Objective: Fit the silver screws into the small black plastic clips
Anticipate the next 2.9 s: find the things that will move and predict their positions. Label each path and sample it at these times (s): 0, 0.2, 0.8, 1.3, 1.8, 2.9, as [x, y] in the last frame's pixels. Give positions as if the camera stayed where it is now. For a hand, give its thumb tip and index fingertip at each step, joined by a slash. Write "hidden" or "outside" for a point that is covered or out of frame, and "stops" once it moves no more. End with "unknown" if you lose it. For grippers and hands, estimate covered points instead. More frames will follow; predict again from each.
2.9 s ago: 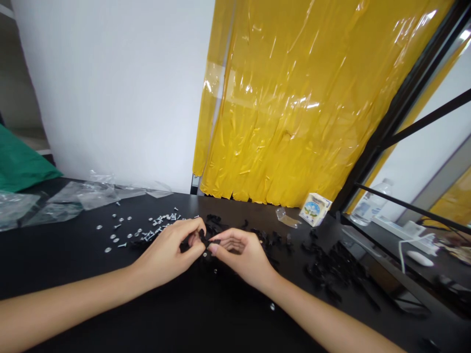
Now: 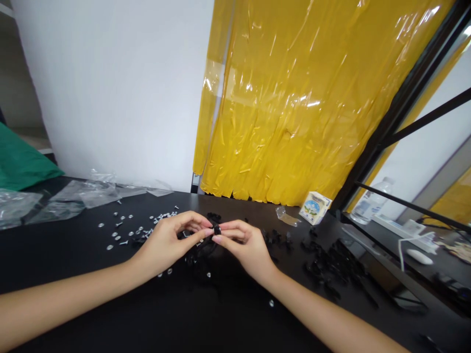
left hand: [210, 233]/[211, 228] [210, 235]/[212, 231] [209, 237]/[211, 234] [208, 238]/[207, 243] [208, 234]/[213, 227] [208, 230]/[204, 244]
right hand: [215, 240]/[219, 230] [215, 242]/[219, 232] [212, 247]/[220, 237] [213, 247]/[213, 238] [214, 244]/[216, 232] [212, 248]/[216, 238]

